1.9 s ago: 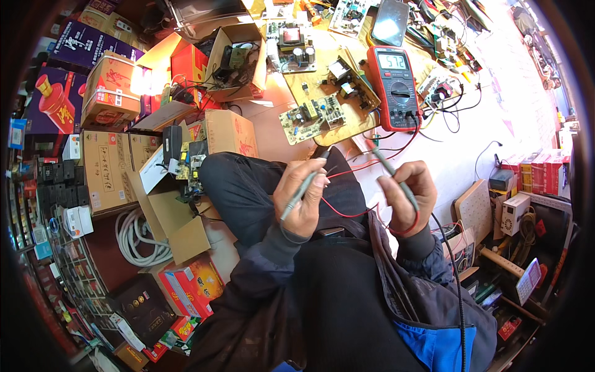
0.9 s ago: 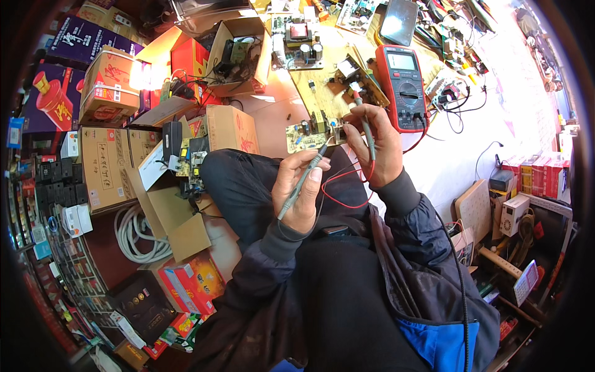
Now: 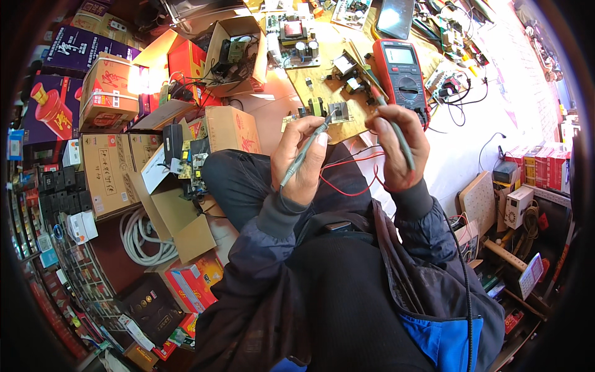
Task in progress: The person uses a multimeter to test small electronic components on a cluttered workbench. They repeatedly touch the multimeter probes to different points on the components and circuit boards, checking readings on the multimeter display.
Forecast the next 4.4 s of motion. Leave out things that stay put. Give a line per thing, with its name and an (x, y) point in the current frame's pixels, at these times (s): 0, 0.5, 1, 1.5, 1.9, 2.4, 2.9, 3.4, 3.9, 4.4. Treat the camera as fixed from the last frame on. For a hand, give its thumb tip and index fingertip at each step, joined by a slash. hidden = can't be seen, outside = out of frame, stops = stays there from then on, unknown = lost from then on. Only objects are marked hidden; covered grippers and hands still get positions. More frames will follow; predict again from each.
grey multimeter probe with black tip: (306, 149) (308, 150) (309, 144) (284, 137) (304, 143) (297, 138) (295, 144) (295, 149) (297, 154) (304, 157)
grey multimeter probe with red tip: (397, 133) (389, 149) (387, 129) (360, 125) (365, 119) (363, 126) (361, 130) (387, 156) (388, 156) (383, 157)
small cream circuit board with heatsink: (317, 116) (321, 106) (321, 100) (321, 101) (322, 103) (327, 107) (324, 113) stops
left hand: (321, 137)/(320, 122) (321, 133)/(320, 118) (322, 128)/(320, 112) (301, 126)/(297, 109) (319, 130)/(321, 115) (317, 126)/(320, 117) (313, 136)/(318, 126) (314, 139)/(318, 128) (317, 139)/(321, 128) (321, 140)/(325, 127)
right hand: (382, 122)/(379, 109) (371, 140)/(370, 125) (363, 119)/(371, 112) (340, 132)/(355, 108) (353, 123)/(358, 99) (351, 128)/(355, 106) (348, 136)/(353, 112) (373, 148)/(377, 131) (372, 143)/(373, 134) (364, 147)/(367, 137)

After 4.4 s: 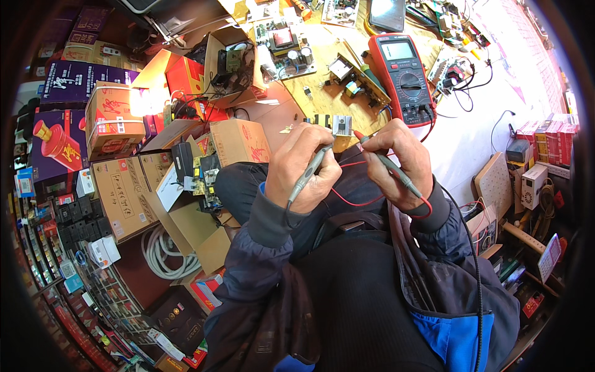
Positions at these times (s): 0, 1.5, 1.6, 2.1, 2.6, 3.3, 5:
grey multimeter probe with black tip: (310, 172) (310, 171) (309, 171) (309, 171) (304, 160) (359, 182) hidden
small cream circuit board with heatsink: (325, 125) (325, 125) (325, 125) (325, 125) (325, 125) (318, 124) (229, 6)
left hand: (326, 152)/(327, 140) (326, 154)/(327, 141) (326, 154)/(327, 141) (326, 154)/(327, 141) (323, 139)/(326, 129) (358, 160)/(364, 138) (235, 7)/(234, 2)
right hand: (369, 155)/(371, 146) (363, 157)/(366, 147) (362, 155)/(365, 146) (364, 155)/(365, 145) (365, 151)/(364, 132) (362, 180)/(368, 135) (367, 170)/(371, 149)

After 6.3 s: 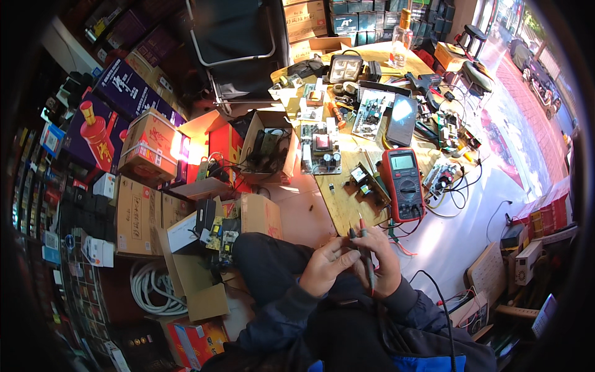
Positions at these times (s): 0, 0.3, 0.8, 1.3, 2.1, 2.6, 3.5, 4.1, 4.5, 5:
grey multimeter probe with black tip: (357, 244) (337, 252) (356, 242) (361, 243) (361, 249) (358, 263) (403, 235) (393, 215) (385, 217) (386, 219)
grey multimeter probe with red tip: (368, 256) (369, 259) (371, 253) (371, 249) (373, 254) (373, 274) (410, 249) (402, 226) (392, 234) (392, 236)
long circuit board with orange transformer: (313, 100) (313, 100) (313, 100) (313, 100) (309, 97) (285, 129) (319, 220) (341, 219) (345, 221) (344, 223)
left hand: (354, 254)/(359, 240) (337, 252)/(343, 250) (335, 241)/(341, 240) (294, 112)/(294, 101) (303, 92)/(304, 92) (297, 105)/(288, 116) (348, 205)/(321, 205) (371, 210)/(348, 205) (372, 205)/(347, 208) (343, 215)/(335, 206)
right hand: (352, 258)/(357, 240) (344, 275)/(353, 241) (351, 255)/(356, 239) (354, 251)/(359, 237) (357, 259)/(360, 244) (356, 272)/(358, 257) (388, 248)/(400, 227) (383, 224)/(397, 203) (375, 226)/(387, 206) (375, 227)/(387, 208)

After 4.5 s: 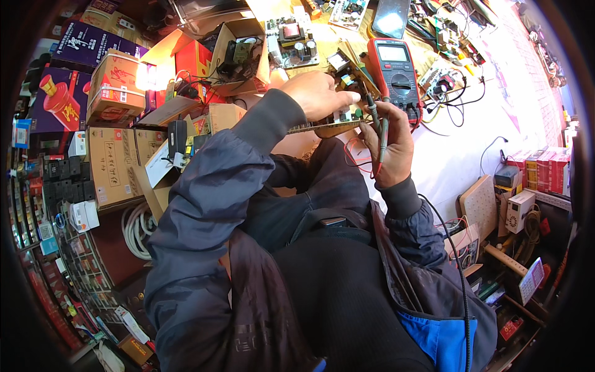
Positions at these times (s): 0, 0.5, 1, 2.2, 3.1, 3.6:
grey multimeter probe with black tip: (375, 116) (375, 118) (388, 131) (286, 153) (299, 155) (298, 161)
grey multimeter probe with red tip: (384, 138) (383, 140) (399, 144) (406, 166) (402, 145) (413, 143)
left hand: (357, 100)/(327, 105) (320, 108)/(309, 99) (333, 175)/(332, 168) (310, 144)/(310, 127) (320, 144)/(318, 129) (322, 150)/(320, 135)
right hand: (362, 126)/(376, 103) (362, 127)/(376, 104) (372, 141)/(388, 117) (387, 154)/(390, 137) (384, 134)/(383, 126) (399, 135)/(396, 118)

